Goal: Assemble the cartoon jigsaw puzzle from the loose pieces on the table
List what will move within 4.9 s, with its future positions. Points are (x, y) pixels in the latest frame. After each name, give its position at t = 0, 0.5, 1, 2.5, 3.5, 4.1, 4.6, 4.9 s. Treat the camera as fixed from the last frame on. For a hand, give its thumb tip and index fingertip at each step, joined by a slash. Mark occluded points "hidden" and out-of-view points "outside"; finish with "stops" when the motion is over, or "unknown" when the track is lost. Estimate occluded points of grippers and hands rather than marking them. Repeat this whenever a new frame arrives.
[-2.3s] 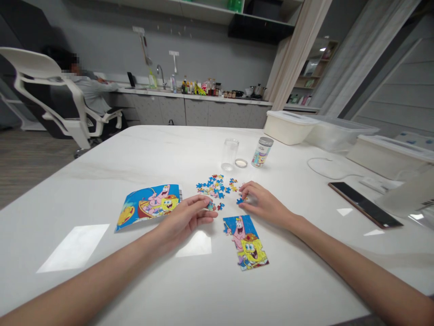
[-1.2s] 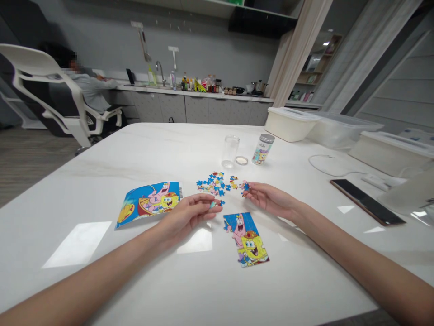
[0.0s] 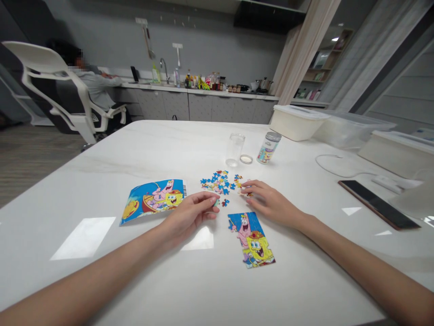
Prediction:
mostly blue jigsaw piece: (243, 189) hidden hidden hidden hidden (248, 192) stops
left hand: (220, 199)/(218, 199) (221, 201)/(221, 198) (220, 197)/(214, 199) (220, 197)/(214, 200) (222, 203)/(217, 199) (220, 199)/(214, 197) (221, 199)/(213, 197) (222, 208)/(215, 197)
right hand: (248, 201)/(241, 197) (249, 202)/(241, 203) (248, 200)/(244, 201) (253, 196)/(245, 197) (250, 198)/(249, 195) (251, 192)/(247, 191) (252, 190)/(248, 187) (252, 195)/(250, 191)

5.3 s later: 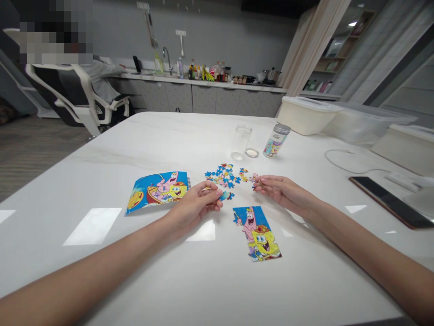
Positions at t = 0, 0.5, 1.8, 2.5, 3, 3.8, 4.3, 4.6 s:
mostly blue jigsaw piece: (255, 185) (258, 186) (256, 188) (254, 193) (254, 194) (255, 187) (255, 187) (270, 206)
left hand: (226, 192)/(219, 191) (229, 200)/(218, 192) (229, 195)/(222, 193) (232, 191)/(226, 193) (231, 196)/(223, 189) (230, 191)/(220, 191) (231, 197)/(223, 188) (229, 190)/(228, 187)
right hand: (259, 181)/(254, 180) (261, 189)/(260, 177) (260, 191)/(258, 188) (256, 199)/(256, 194) (256, 195)/(253, 190) (257, 192)/(252, 186) (257, 187)/(256, 188) (257, 186)/(255, 188)

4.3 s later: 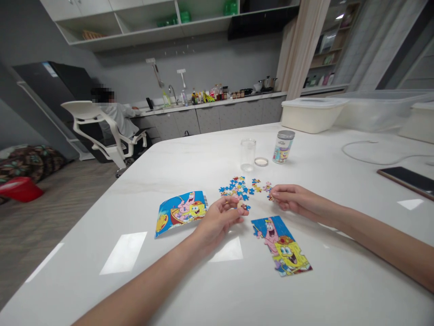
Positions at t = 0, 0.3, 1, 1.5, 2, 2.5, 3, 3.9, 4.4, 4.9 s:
mostly blue jigsaw piece: (269, 197) (289, 214) (289, 214) (288, 218) (280, 206) (282, 205) hidden hidden (283, 202) (285, 196)
left hand: (246, 210)/(238, 202) (243, 203)/(242, 200) (246, 206)/(241, 206) (246, 207)/(239, 205) (248, 208)/(242, 205) (244, 203)/(238, 202) (247, 213)/(236, 203) (246, 211)/(239, 203) (236, 209)/(235, 201) (228, 222)/(230, 205)
right hand: (270, 196)/(270, 198) (271, 195)/(270, 197) (280, 204)/(286, 209) (292, 226)/(296, 223) (281, 211)/(275, 207) (282, 210)/(276, 207) (279, 207)/(276, 207) (279, 207)/(276, 207) (285, 207)/(275, 207) (294, 203)/(276, 202)

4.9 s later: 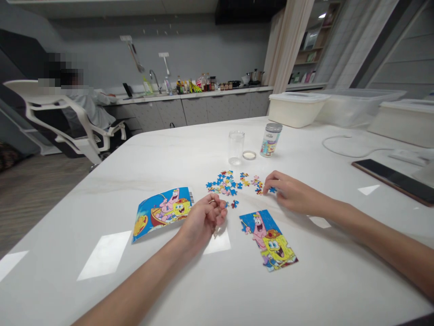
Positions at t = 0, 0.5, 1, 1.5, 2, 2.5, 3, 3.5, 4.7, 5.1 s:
mostly blue jigsaw piece: (272, 190) (272, 190) (273, 191) (267, 187) (263, 186) (264, 185) (258, 197) (251, 197) (259, 199) (261, 199)
left hand: (215, 220)/(217, 202) (219, 236)/(225, 232) (227, 226)/(230, 228) (228, 223)/(231, 227) (230, 221)/(241, 219) (225, 222)/(230, 226) (225, 220)/(230, 217) (224, 221)/(227, 224) (224, 222)/(228, 226) (224, 222)/(231, 220)
right hand: (281, 196)/(263, 196) (278, 193)/(267, 193) (273, 195)/(264, 194) (266, 187)/(262, 182) (266, 189)/(259, 183) (266, 187)/(262, 180) (265, 189)/(259, 184) (262, 195)/(256, 192) (263, 201)/(256, 200) (264, 200)/(258, 200)

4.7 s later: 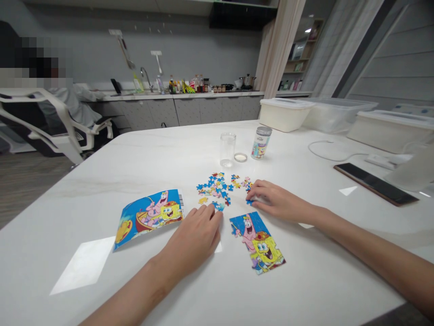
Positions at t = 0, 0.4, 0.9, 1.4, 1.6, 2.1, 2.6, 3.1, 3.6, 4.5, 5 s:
left hand: (214, 225)/(218, 229) (214, 226)/(221, 223) (232, 218)/(231, 208) (240, 226)/(240, 210) (238, 224)/(238, 213) (237, 225)/(239, 216) (236, 222)/(235, 216) (230, 214)/(231, 208) (230, 213)/(233, 197) (219, 204)/(212, 194) (219, 203)/(213, 196)
right hand: (253, 204)/(247, 202) (254, 202)/(249, 202) (249, 204)/(242, 203) (247, 205)/(241, 199) (245, 203)/(240, 200) (243, 182)/(238, 181) (252, 192)/(245, 187) (250, 191)/(247, 193) (259, 184)/(254, 185) (256, 187)/(246, 188) (244, 190)/(246, 189)

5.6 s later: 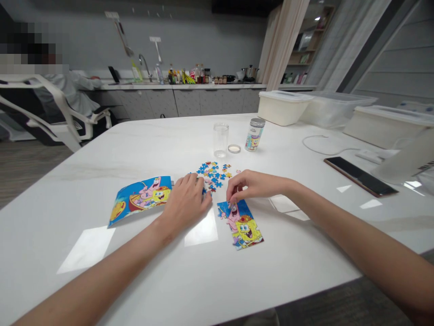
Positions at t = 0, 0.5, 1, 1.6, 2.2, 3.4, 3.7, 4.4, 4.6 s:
pink patterned jigsaw piece: (230, 205) (229, 220) (229, 231) (223, 225) (220, 217) (225, 231) (227, 233) stops
left hand: (209, 190)/(204, 188) (213, 220)/(206, 224) (228, 235)/(224, 232) (220, 223)/(218, 227) (221, 220)/(218, 226) (223, 227)/(222, 236) (226, 228)/(223, 238) (221, 237)/(227, 236) (222, 241)/(227, 242)
right hand: (231, 200)/(228, 202) (233, 219)/(229, 219) (228, 228)/(225, 222) (229, 236)/(223, 224) (223, 221)/(219, 218) (246, 234)/(243, 230) (245, 240)/(245, 231) stops

